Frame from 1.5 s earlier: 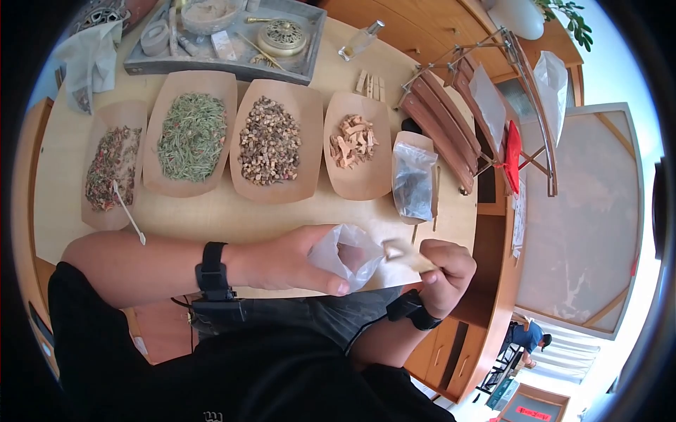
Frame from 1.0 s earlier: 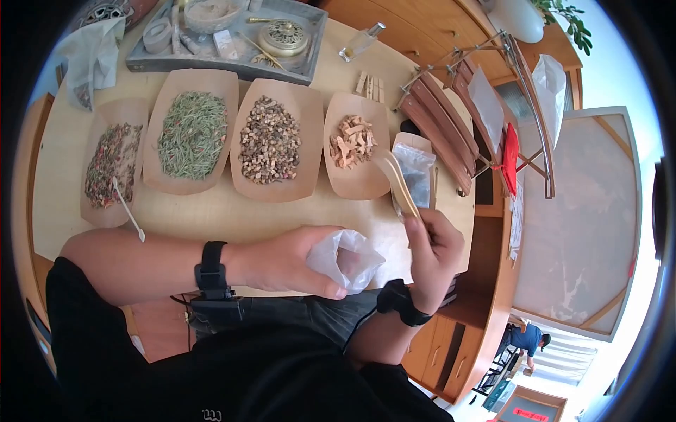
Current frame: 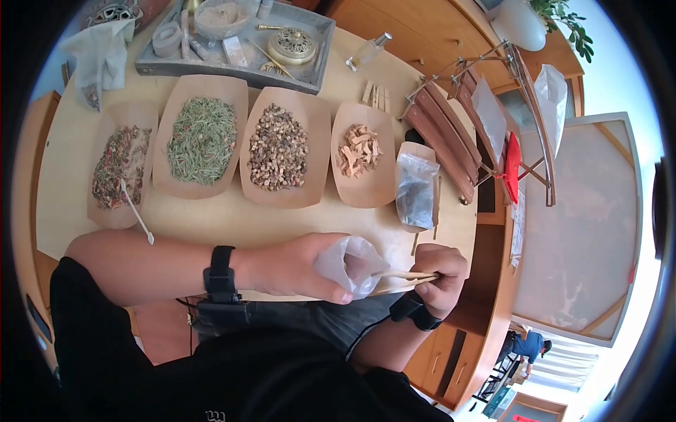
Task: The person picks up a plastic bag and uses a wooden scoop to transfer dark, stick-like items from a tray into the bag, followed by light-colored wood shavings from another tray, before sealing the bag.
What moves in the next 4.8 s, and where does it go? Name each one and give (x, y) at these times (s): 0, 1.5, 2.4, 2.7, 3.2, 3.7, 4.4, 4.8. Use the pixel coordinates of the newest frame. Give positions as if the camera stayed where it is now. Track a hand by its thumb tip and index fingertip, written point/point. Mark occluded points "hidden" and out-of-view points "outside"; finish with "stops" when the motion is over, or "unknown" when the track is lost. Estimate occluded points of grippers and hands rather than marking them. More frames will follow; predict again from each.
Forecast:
wooden tongs: (405, 280) (399, 271) (386, 166) (412, 174) (406, 260) (393, 187) (412, 263) (421, 218)
right hand: (416, 290)/(413, 275) (413, 286)/(409, 276) (400, 188)/(402, 184) (427, 199)/(426, 191) (418, 276)/(414, 265) (402, 204)/(408, 192) (425, 279)/(422, 267) (427, 244)/(423, 234)

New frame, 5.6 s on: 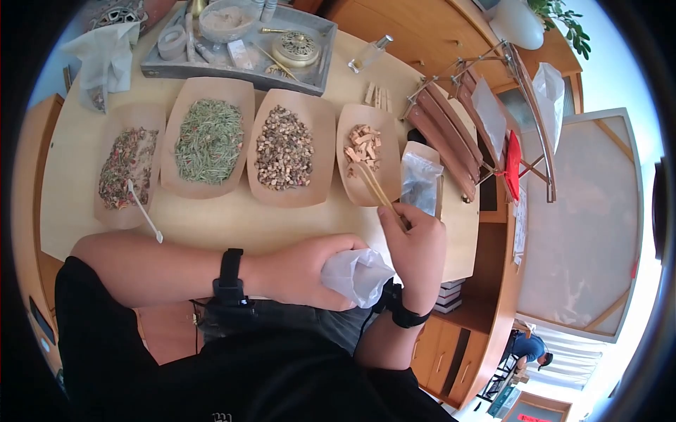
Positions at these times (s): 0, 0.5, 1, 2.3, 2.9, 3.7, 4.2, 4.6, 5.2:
small translucent white bag: (357, 276) (358, 269) (358, 266) (358, 270) (355, 259) (358, 273) (357, 261) stops
wooden tongs: (379, 192) (419, 175) (420, 190) (403, 198) (406, 268) (391, 197) (417, 224) (417, 209) (389, 184)
left hand: (349, 310)/(370, 265) (352, 302)/(370, 260) (357, 301)/(372, 258) (357, 302)/(374, 262) (362, 294)/(371, 254) (350, 307)/(369, 266) (360, 291)/(372, 254) (363, 293)/(374, 254) (358, 296)/(374, 254)
right hand: (387, 209)/(395, 211) (420, 202)/(419, 205) (424, 214)/(423, 219) (411, 219)/(410, 223) (430, 288)/(427, 286) (400, 213)/(404, 210) (425, 247)/(424, 237) (423, 236)/(425, 229) (396, 203)/(402, 203)

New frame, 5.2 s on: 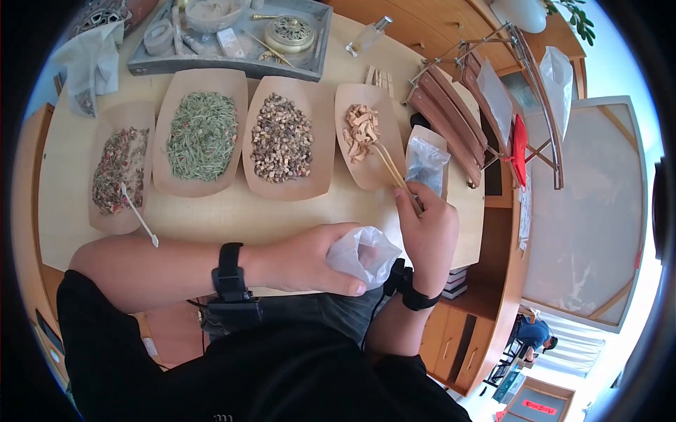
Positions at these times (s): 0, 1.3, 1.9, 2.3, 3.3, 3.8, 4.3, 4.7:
wooden tongs: (394, 172) (415, 183) (426, 206) (389, 174) (404, 257) (394, 163) (388, 153) (380, 152)
left hand: (365, 292)/(380, 246) (373, 284)/(380, 247) (370, 280)/(381, 242) (367, 288)/(382, 251) (373, 278)/(384, 235) (365, 294)/(380, 251) stops
right hand: (402, 192)/(408, 191) (424, 208)/(426, 201) (433, 227)/(433, 218) (399, 191)/(401, 193) (419, 270)/(421, 257) (411, 184)/(413, 168) (409, 180)/(410, 167) (403, 173)/(405, 169)

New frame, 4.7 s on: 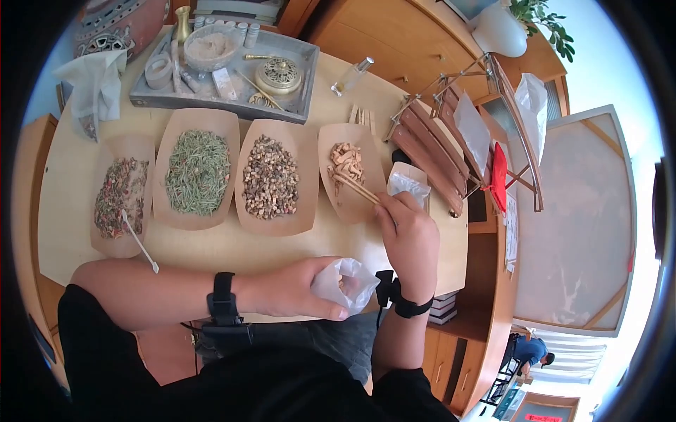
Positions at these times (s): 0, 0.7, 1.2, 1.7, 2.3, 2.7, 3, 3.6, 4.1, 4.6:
small translucent white bag: (345, 285) (345, 284) (344, 277) (344, 285) (347, 297) (344, 294) (346, 282) (346, 298) (346, 299) (345, 294)
wooden tongs: (360, 190) (360, 192) (406, 236) (398, 293) (368, 221) (378, 217) (410, 261) (387, 219) (380, 190) (404, 199)
left hand: (346, 318)/(360, 286) (347, 316)/(359, 286) (352, 310)/(359, 279) (352, 317)/(363, 280) (344, 330)/(361, 294) (346, 327)/(360, 290) (354, 313)/(362, 275) (347, 329)/(362, 291) (338, 332)/(355, 294) (347, 323)/(359, 287)
right hand: (382, 209)/(384, 205) (378, 210)/(380, 203) (410, 254)/(407, 247) (411, 301)/(406, 289) (376, 233)/(381, 231) (389, 237)/(392, 230) (418, 281)/(423, 266) (397, 238)/(401, 227) (388, 205)/(392, 192) (415, 221)/(415, 211)

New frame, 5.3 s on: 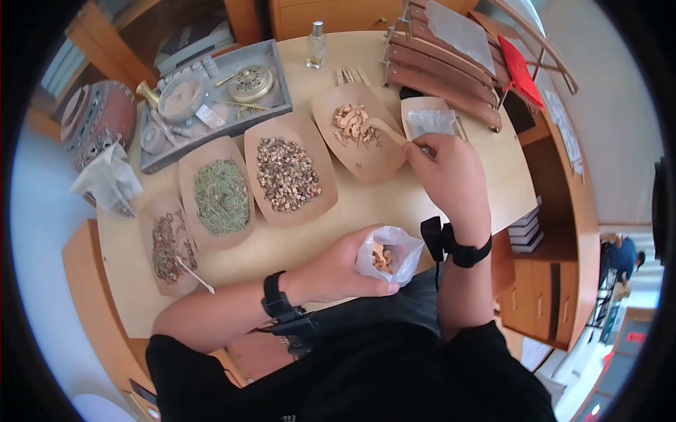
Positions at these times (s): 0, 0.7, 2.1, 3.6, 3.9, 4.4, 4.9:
wooden tongs: (395, 135) (402, 140) (429, 172) (469, 189) (403, 148) (404, 144) (446, 244)
right hand: (415, 148)/(418, 147) (425, 156)/(424, 157) (445, 192)/(449, 184) (477, 212)/(480, 207) (411, 165)/(420, 161) (416, 167)/(426, 168) (458, 259)/(462, 237)

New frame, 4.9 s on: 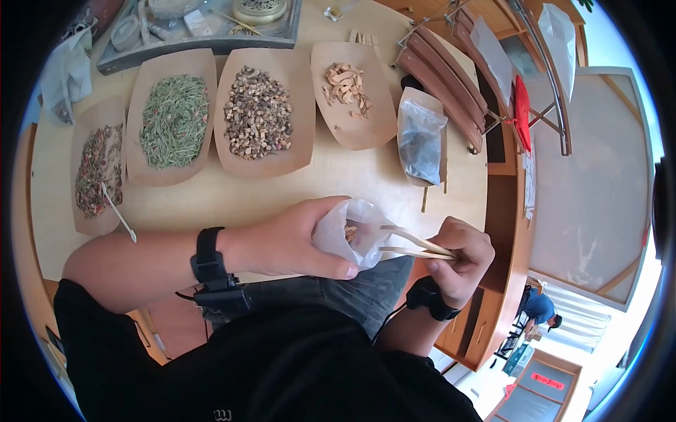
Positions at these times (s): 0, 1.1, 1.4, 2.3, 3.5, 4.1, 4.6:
wooden tongs: (416, 246) (422, 146) (403, 138) (410, 128) (411, 124) (428, 225) (401, 137)
left hand: (354, 275)/(372, 224) (353, 281)/(371, 239) (353, 281)/(371, 238) (351, 282)/(371, 240) (351, 279)/(370, 235) (358, 262)/(371, 215) (355, 274)/(372, 231)
right hand: (427, 264)/(433, 243) (465, 154)/(452, 127) (395, 137)/(400, 131) (392, 117)/(396, 108) (402, 117)/(400, 112) (466, 219)/(449, 204) (394, 141)/(399, 127)

